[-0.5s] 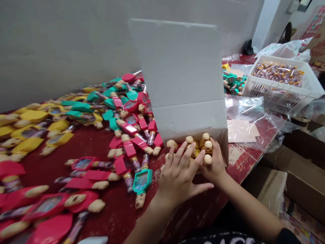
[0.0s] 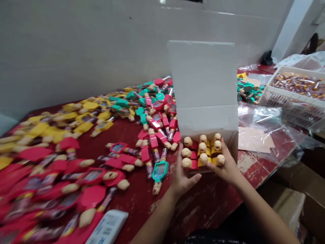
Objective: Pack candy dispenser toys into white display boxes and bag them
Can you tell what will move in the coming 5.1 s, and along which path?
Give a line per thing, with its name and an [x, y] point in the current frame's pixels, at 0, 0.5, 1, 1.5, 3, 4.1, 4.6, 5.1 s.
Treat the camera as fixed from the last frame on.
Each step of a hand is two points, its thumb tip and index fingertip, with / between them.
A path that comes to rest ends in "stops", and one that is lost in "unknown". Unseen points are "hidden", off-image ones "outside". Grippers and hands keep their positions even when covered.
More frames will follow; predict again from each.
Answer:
white display box with printed lid: [207, 132] [213, 131] [197, 144] [185, 151] [179, 147] [178, 149] [183, 141] [200, 135]
green candy dispenser toy: [160, 171] [160, 169] [132, 197] hidden [214, 161] hidden [221, 145] [221, 145]
left hand: [196, 174]/[180, 144] [166, 179]/[160, 168] [116, 186]/[110, 182] unknown
right hand: [207, 162]/[220, 137] [234, 156]/[239, 147] [229, 173]/[223, 166] outside/[190, 240] [218, 165]/[218, 163] [205, 151]/[191, 144] [208, 140]/[213, 119] [216, 137]/[224, 123]

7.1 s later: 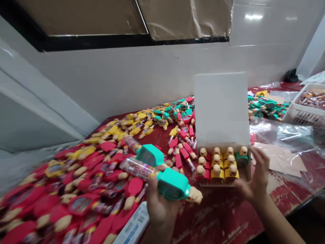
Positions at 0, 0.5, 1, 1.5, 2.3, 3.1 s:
green candy dispenser toy: hidden [279, 207] [247, 174] [243, 171] [243, 162] [243, 162]
green candy dispenser toy: hidden [183, 168] [216, 206] [218, 188] [256, 203] [248, 169]
right hand: [231, 179]/[245, 149] [293, 210]/[289, 207] [253, 178]/[250, 178] [249, 178]/[246, 181] [255, 189]/[255, 185] [245, 164]/[246, 162]

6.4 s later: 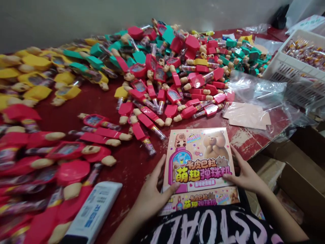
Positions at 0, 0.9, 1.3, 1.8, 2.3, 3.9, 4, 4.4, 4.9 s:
white display box with printed lid: [199, 166] [199, 168] [199, 169] [200, 171] [199, 178] [179, 124] stops
clear plastic bag: hidden hidden hidden hidden hidden [246, 131] [249, 138] [241, 162] [232, 160]
left hand: [179, 179]/[165, 155] [169, 193]/[175, 175] [147, 164]/[148, 144] [182, 137]/[178, 138] [180, 142]/[178, 141] [160, 141]/[125, 119] unknown
right hand: [224, 178]/[228, 145] [231, 175]/[236, 180] [232, 148]/[234, 150] [207, 137]/[212, 135] [209, 144]/[213, 135] [244, 146]/[241, 148] [240, 150]/[238, 151] [247, 155]/[241, 155] [228, 164]/[232, 173]

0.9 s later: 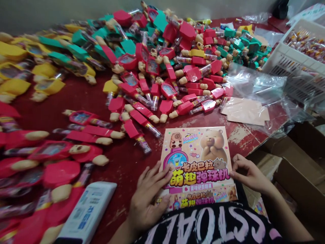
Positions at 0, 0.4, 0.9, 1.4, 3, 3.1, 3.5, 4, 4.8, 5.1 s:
white display box with printed lid: [196, 166] [196, 167] [198, 169] [197, 175] [174, 120] stops
clear plastic bag: hidden hidden hidden hidden [244, 128] [247, 135] [240, 160] [230, 158] [227, 156] [232, 153]
left hand: [166, 192]/[172, 174] [140, 164]/[141, 142] [178, 135]/[174, 135] [176, 139]/[175, 138] [153, 139]/[111, 116] unknown
right hand: [229, 173]/[234, 177] [230, 145]/[232, 147] [205, 134]/[209, 132] [206, 141]/[211, 132] [242, 143]/[239, 144] [239, 147]/[236, 148] [246, 153]/[240, 152] [226, 162]/[230, 171] [229, 159]/[232, 169] [224, 157]/[225, 162]

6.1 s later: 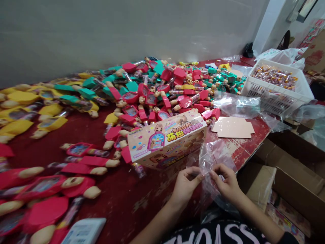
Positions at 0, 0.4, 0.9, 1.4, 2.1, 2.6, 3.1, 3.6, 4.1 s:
white display box with printed lid: [169, 140] [169, 140] [169, 140] [169, 140] [169, 140] [169, 140] [215, 176] [209, 172] [205, 148]
clear plastic bag: [213, 166] [216, 166] [217, 171] [214, 183] [226, 173] [265, 182] [274, 164] [257, 190] [276, 169]
left hand: [207, 174]/[203, 173] [207, 174]/[211, 178] [201, 171]/[201, 172] [194, 236]/[205, 171] [206, 202]/[204, 194] [127, 135]/[130, 124] [205, 218]/[198, 178] [195, 182]/[182, 156] [217, 183]/[198, 157]
right hand: [210, 172]/[211, 177] [203, 180]/[205, 176] [234, 158]/[229, 172] [240, 160]/[235, 170] [262, 157]/[254, 157] [293, 158]/[300, 169] [270, 155]/[262, 159] [263, 164]/[255, 169] outside

